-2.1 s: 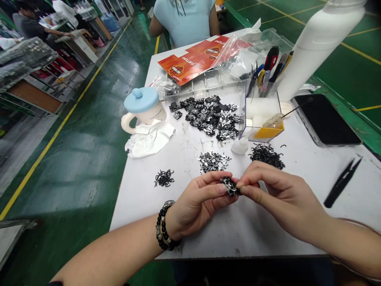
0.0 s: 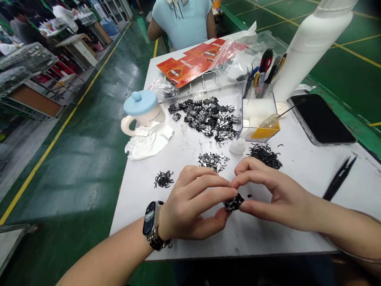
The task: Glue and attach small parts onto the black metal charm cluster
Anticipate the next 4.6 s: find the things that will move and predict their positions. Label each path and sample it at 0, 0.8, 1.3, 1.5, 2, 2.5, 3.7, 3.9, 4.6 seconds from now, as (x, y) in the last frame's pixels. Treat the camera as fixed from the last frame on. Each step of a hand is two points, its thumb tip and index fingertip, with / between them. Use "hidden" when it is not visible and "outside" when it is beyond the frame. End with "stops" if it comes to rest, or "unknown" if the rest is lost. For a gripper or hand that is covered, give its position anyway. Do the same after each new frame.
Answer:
black metal charm cluster: (233, 202) (230, 198) (229, 193) (227, 194) (232, 203) stops
small white glue bottle: (238, 145) (238, 145) (238, 145) (238, 145) (238, 145) (249, 153) (278, 184) (279, 184) (279, 197)
left hand: (224, 207)/(243, 196) (227, 206)/(231, 196) (231, 200)/(229, 189) (229, 198)/(225, 189) (231, 205)/(228, 197) stops
right hand: (238, 205)/(233, 193) (236, 201)/(233, 198) (232, 192)/(240, 198) (228, 193)/(238, 199) (238, 150)/(249, 140) (245, 147)/(258, 151) (264, 188)/(269, 187) (263, 188)/(269, 186) (264, 204)/(266, 200)

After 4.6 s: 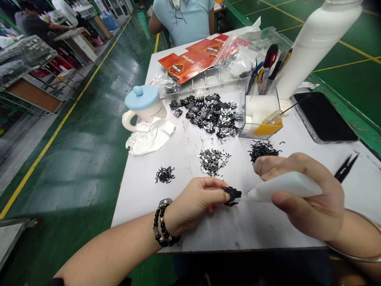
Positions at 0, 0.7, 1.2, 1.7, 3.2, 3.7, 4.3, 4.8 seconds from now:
small white glue bottle: (285, 188) (244, 143) (238, 141) stops
thin black applicator stick: (294, 105) (294, 105) (298, 102) (278, 154) hidden hidden (270, 182) (266, 180)
right hand: (267, 196)/(270, 192) (245, 145)/(258, 140) (295, 102)/(296, 90) (304, 131)/(340, 113) unknown

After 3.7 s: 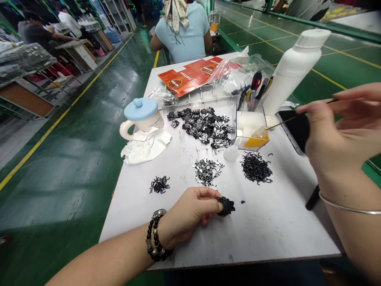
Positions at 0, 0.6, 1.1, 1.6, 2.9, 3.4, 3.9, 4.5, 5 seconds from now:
thin black applicator stick: hidden (257, 192) (254, 191) (254, 189) (249, 182) (259, 168) (285, 121) (272, 125) (272, 125)

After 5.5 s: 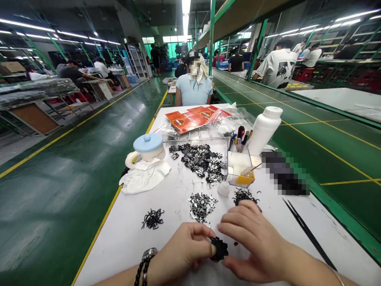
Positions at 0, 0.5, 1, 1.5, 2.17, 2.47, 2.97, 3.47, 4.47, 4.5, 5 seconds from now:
black metal charm cluster: (218, 249) (219, 245) (219, 242) (218, 238) (218, 242) (218, 241) hidden hidden hidden hidden hidden
black metal charm cluster: hidden hidden hidden hidden hidden hidden hidden hidden (203, 210) (204, 212) (211, 222)
small white glue bottle: (224, 188) (224, 188) (224, 188) (224, 188) (224, 188) (224, 188) (224, 188) (224, 188) (225, 189) (225, 189) (240, 189)
left hand: (214, 255)/(215, 241) (213, 252)/(215, 237) (214, 249)/(216, 236) (219, 241)/(217, 234) (218, 244)/(216, 235) (218, 245)/(216, 235) (218, 237)/(222, 225) (201, 194)/(203, 187) (200, 202)/(215, 198) (203, 206)/(217, 200) (218, 235)/(215, 214)
right hand: (229, 256)/(219, 233) (223, 254)/(213, 232) (226, 252)/(214, 231) (225, 246)/(219, 227) stops

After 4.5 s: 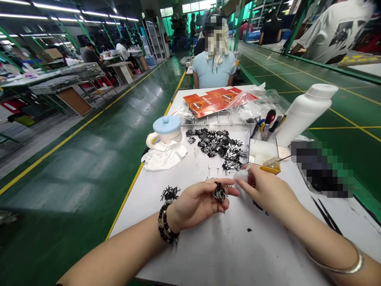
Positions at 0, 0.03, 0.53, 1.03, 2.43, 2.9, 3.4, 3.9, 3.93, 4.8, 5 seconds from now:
black metal charm cluster: (220, 192) (220, 194) (226, 204) (231, 214) (233, 215) (233, 215) (233, 215) (233, 216) (233, 217) (238, 231) (237, 228)
small white glue bottle: (242, 176) (242, 176) (263, 177) (278, 205) (272, 212) (275, 214) (275, 215) (263, 176) (254, 175) (243, 174) (243, 174)
left hand: (218, 184)/(234, 183) (220, 188)/(235, 184) (233, 217)/(230, 198) (236, 226)/(232, 207) (236, 229)/(233, 208) (236, 228)/(233, 207) (234, 227)/(233, 207) (234, 228)/(234, 209) (234, 229)/(235, 209) (236, 244)/(243, 224) (235, 239)/(241, 220)
right hand: (240, 179)/(248, 179) (239, 179)/(248, 181) (261, 173)/(257, 178) (273, 206)/(273, 216) (267, 212)/(273, 231) (274, 231)/(270, 223) (272, 230)/(278, 238) (258, 180)/(269, 179) (258, 180)/(269, 179) (236, 189)/(235, 189) (238, 193)/(237, 194)

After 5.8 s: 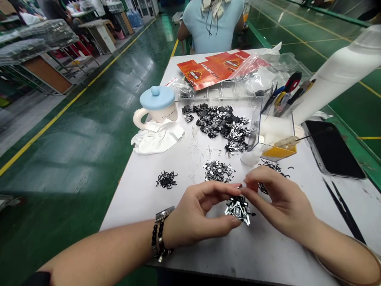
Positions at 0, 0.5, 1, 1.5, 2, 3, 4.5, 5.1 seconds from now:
black metal charm cluster: (238, 209) (238, 208) (234, 203) (234, 200) (234, 200) (207, 170) (237, 216) (236, 208)
small black and silver part: (240, 187) (245, 190) (251, 194) (238, 196) (239, 195) (225, 197) (241, 180) (241, 193)
left hand: (239, 230)/(242, 197) (241, 225)/(243, 196) (238, 219)/(244, 191) (241, 220)/(230, 189) (241, 220)/(231, 192) (206, 173)/(211, 162) (236, 236)/(241, 208) (237, 223)/(239, 196)
right hand: (247, 188)/(244, 188) (248, 197)/(241, 195) (248, 196)/(250, 194) (239, 198)/(236, 194) (241, 197)/(239, 192) (235, 199)/(227, 196) (242, 186)/(244, 184) (246, 192)/(248, 191)

